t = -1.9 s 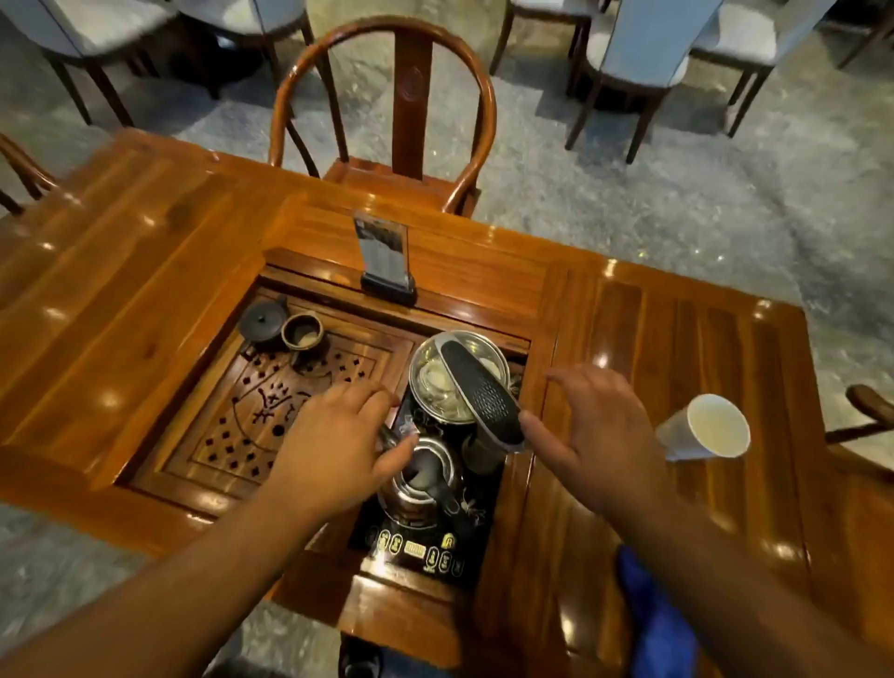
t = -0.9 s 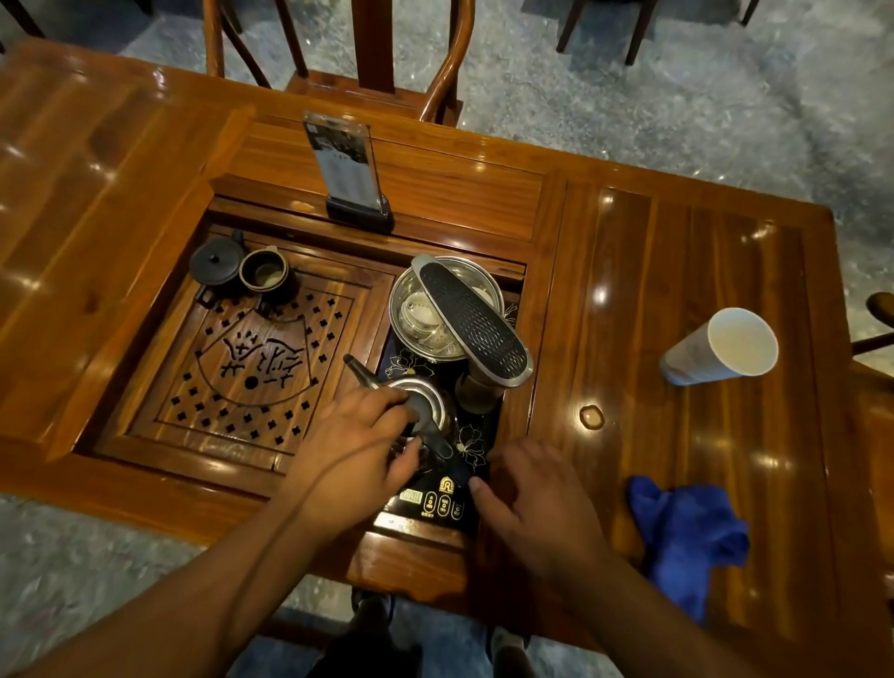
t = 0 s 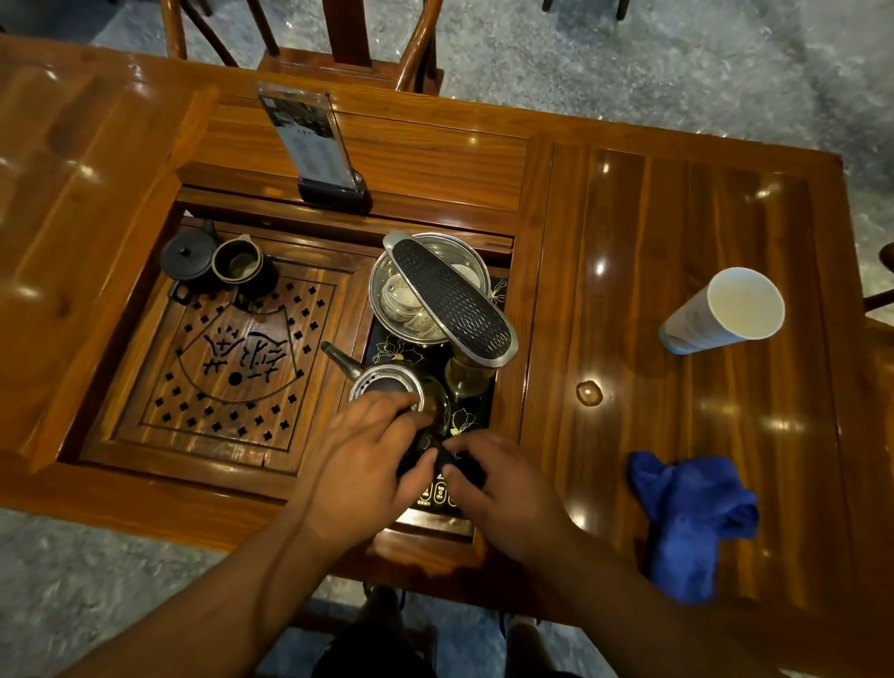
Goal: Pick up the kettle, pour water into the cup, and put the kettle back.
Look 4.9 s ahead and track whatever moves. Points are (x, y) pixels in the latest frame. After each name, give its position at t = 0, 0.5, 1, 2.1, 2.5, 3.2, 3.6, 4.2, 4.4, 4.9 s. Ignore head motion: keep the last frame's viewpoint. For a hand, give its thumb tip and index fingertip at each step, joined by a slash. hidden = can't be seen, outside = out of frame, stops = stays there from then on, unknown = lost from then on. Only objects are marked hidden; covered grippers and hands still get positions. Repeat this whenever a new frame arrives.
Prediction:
steel kettle with black handle: (398, 401) (394, 404) (397, 425) (828, 443) outside outside outside outside outside outside
left hand: (423, 450)/(415, 419) (393, 436)/(407, 404) (398, 450)/(416, 412) (779, 452)/(805, 413) (879, 429)/outside outside outside outside outside outside
right hand: (445, 469)/(438, 449) (427, 461)/(427, 463) (446, 460)/(441, 457) (813, 489)/(786, 478) outside outside outside outside outside outside

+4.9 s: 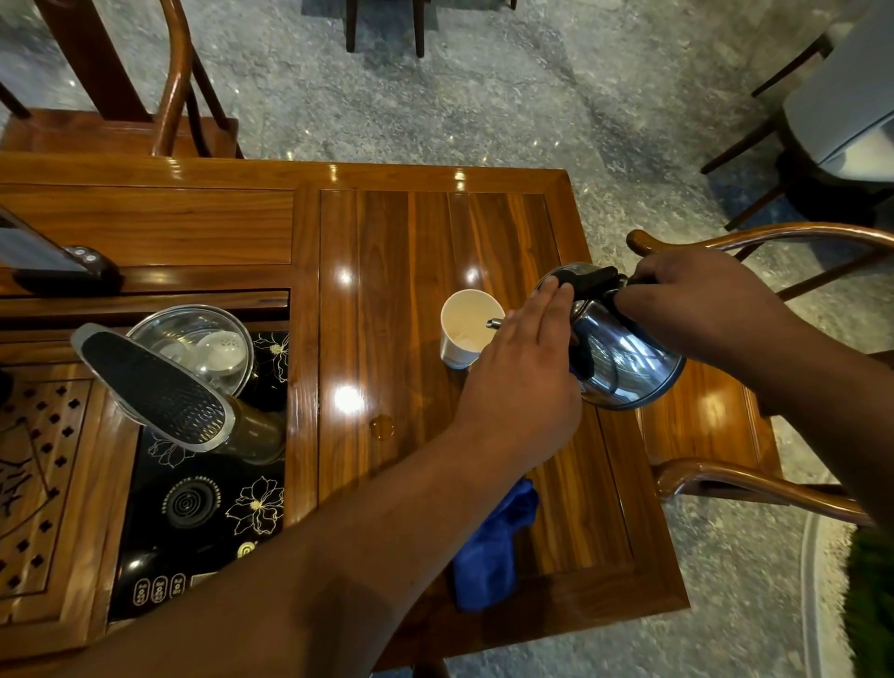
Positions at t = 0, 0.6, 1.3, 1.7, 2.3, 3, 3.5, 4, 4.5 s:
steel kettle with black handle: (612, 341) (615, 343) (578, 373) (478, 437) (267, 523) (135, 505) (145, 504) (153, 509) (156, 509)
left hand: (565, 369)/(561, 283) (567, 374)/(563, 289) (570, 388)/(578, 327) (463, 477)/(468, 410) (239, 588)/(234, 514) (104, 566)/(107, 502) (113, 567)/(120, 503) (120, 581)/(134, 522) (126, 561)/(132, 520)
right hand: (612, 295)/(634, 317) (609, 297)/(636, 318) (627, 383)/(605, 383) (525, 465)/(511, 464) (308, 551)/(306, 557) (168, 541)/(155, 536) (181, 537)/(163, 534) (182, 550)/(173, 553) (186, 561)/(181, 555)

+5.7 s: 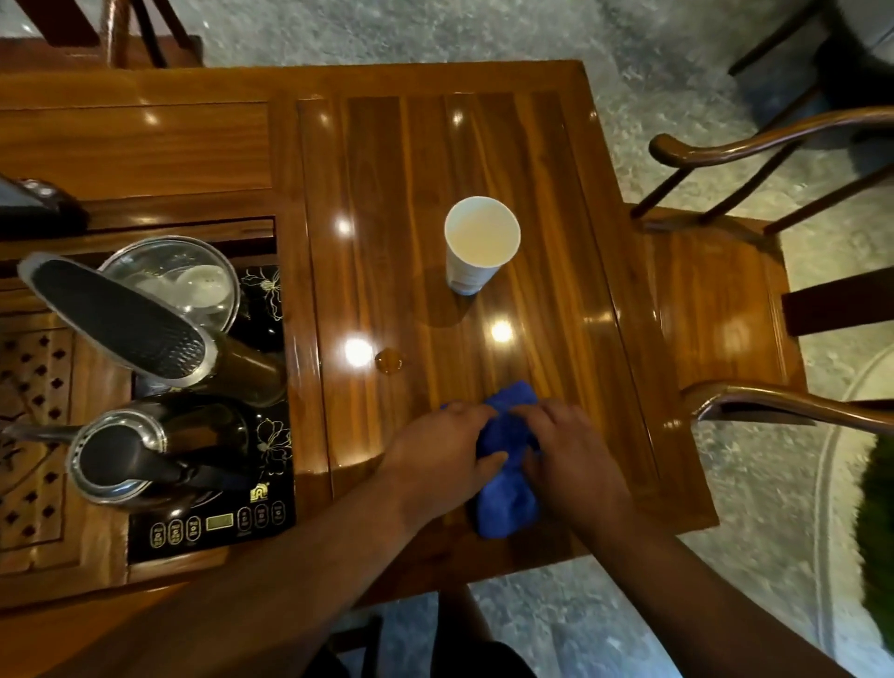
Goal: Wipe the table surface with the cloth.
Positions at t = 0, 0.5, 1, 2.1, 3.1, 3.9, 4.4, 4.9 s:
blue cloth: (507, 459) (508, 453) (492, 454) (470, 379) (431, 366) (458, 394) (429, 339) (468, 390)
left hand: (509, 451)/(500, 411) (514, 449)/(500, 420) (475, 424)/(490, 414) (411, 506)/(385, 432) (404, 508)/(384, 432) stops
right hand: (530, 455)/(518, 418) (515, 436)/(519, 436) (507, 425)/(507, 421) (487, 359)/(483, 357) (408, 418)/(395, 369) (435, 444)/(418, 399) (380, 366)/(387, 327) (443, 435)/(428, 392)

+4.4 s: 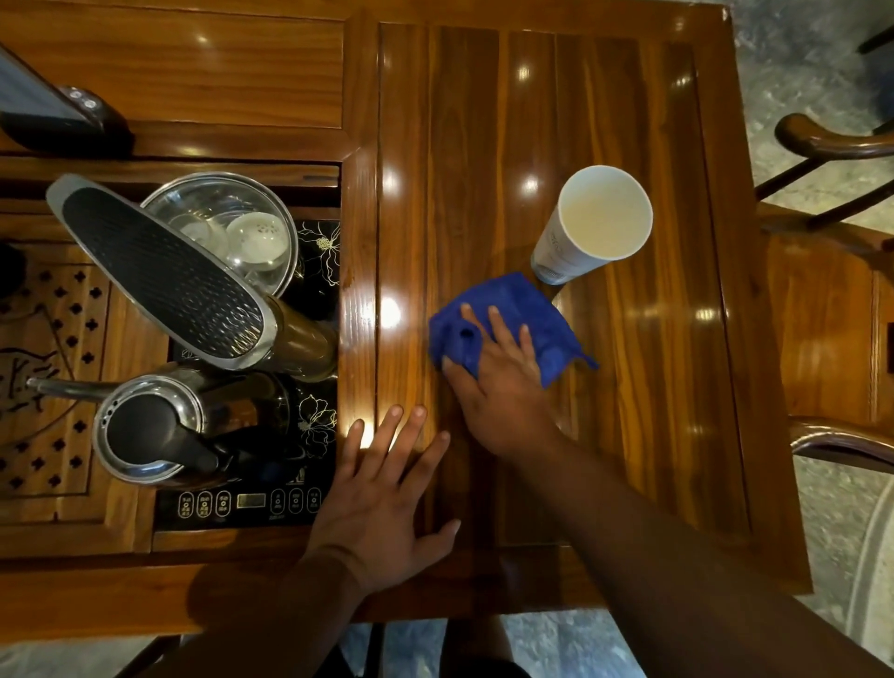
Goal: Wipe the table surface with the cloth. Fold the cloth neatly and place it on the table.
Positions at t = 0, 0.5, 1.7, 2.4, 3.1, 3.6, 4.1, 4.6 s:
blue cloth: (504, 331) (545, 399) (523, 416) (499, 413) (510, 391) (533, 430) (542, 432) (564, 413)
left hand: (452, 519)/(438, 431) (450, 517)/(435, 430) (478, 490)/(442, 413) (507, 443)/(448, 374) (462, 302)/(454, 325) (606, 262)/(621, 292) (462, 374)/(459, 300) (394, 385)/(430, 353)
right hand: (445, 356)/(455, 310) (508, 447)/(495, 393) (536, 382)/(514, 385) (509, 401)/(497, 378) (613, 386)/(608, 406) (557, 419)/(502, 437) (645, 392)/(596, 374) (697, 361)/(653, 379)

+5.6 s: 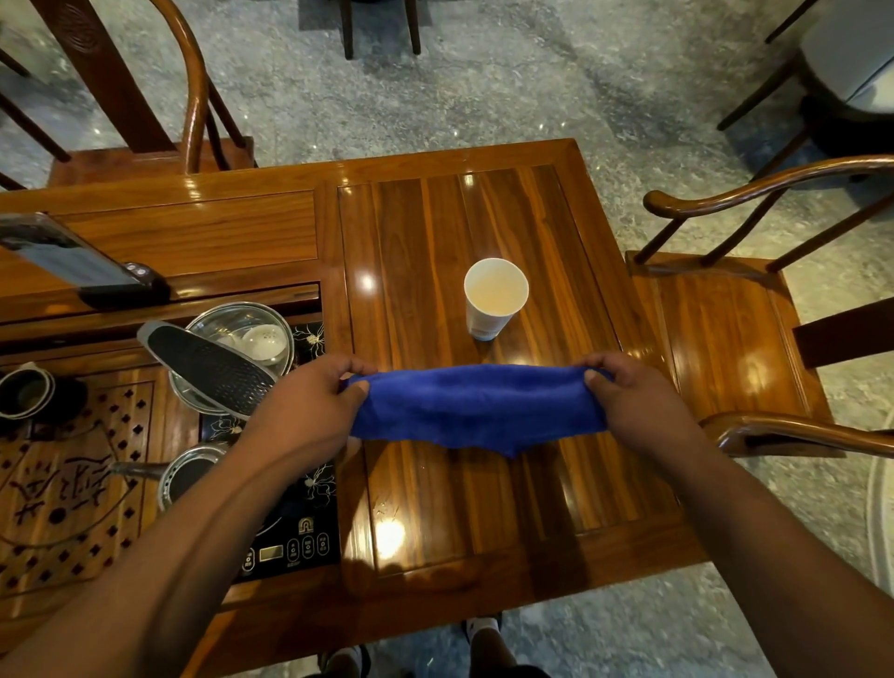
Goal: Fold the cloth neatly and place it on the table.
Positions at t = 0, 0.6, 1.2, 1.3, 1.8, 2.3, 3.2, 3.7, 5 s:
blue cloth: (478, 407) (470, 403) (474, 409) (482, 411) (514, 416) (484, 399) (468, 399) (476, 415) (558, 391)
left hand: (364, 381)/(377, 373) (362, 391)/(384, 356) (349, 393)/(384, 384) (360, 407)/(396, 382) (384, 464)/(426, 433) (351, 395)/(375, 370) (458, 359)/(448, 387) (432, 396)/(404, 383) (539, 403)/(522, 361)
right hand: (586, 367)/(565, 362) (583, 381)/(573, 333) (600, 363)/(586, 359) (613, 343)/(595, 331) (606, 358)/(585, 305) (615, 360)/(600, 347) (498, 367)/(490, 381) (485, 408)/(472, 378) (583, 405)/(600, 368)

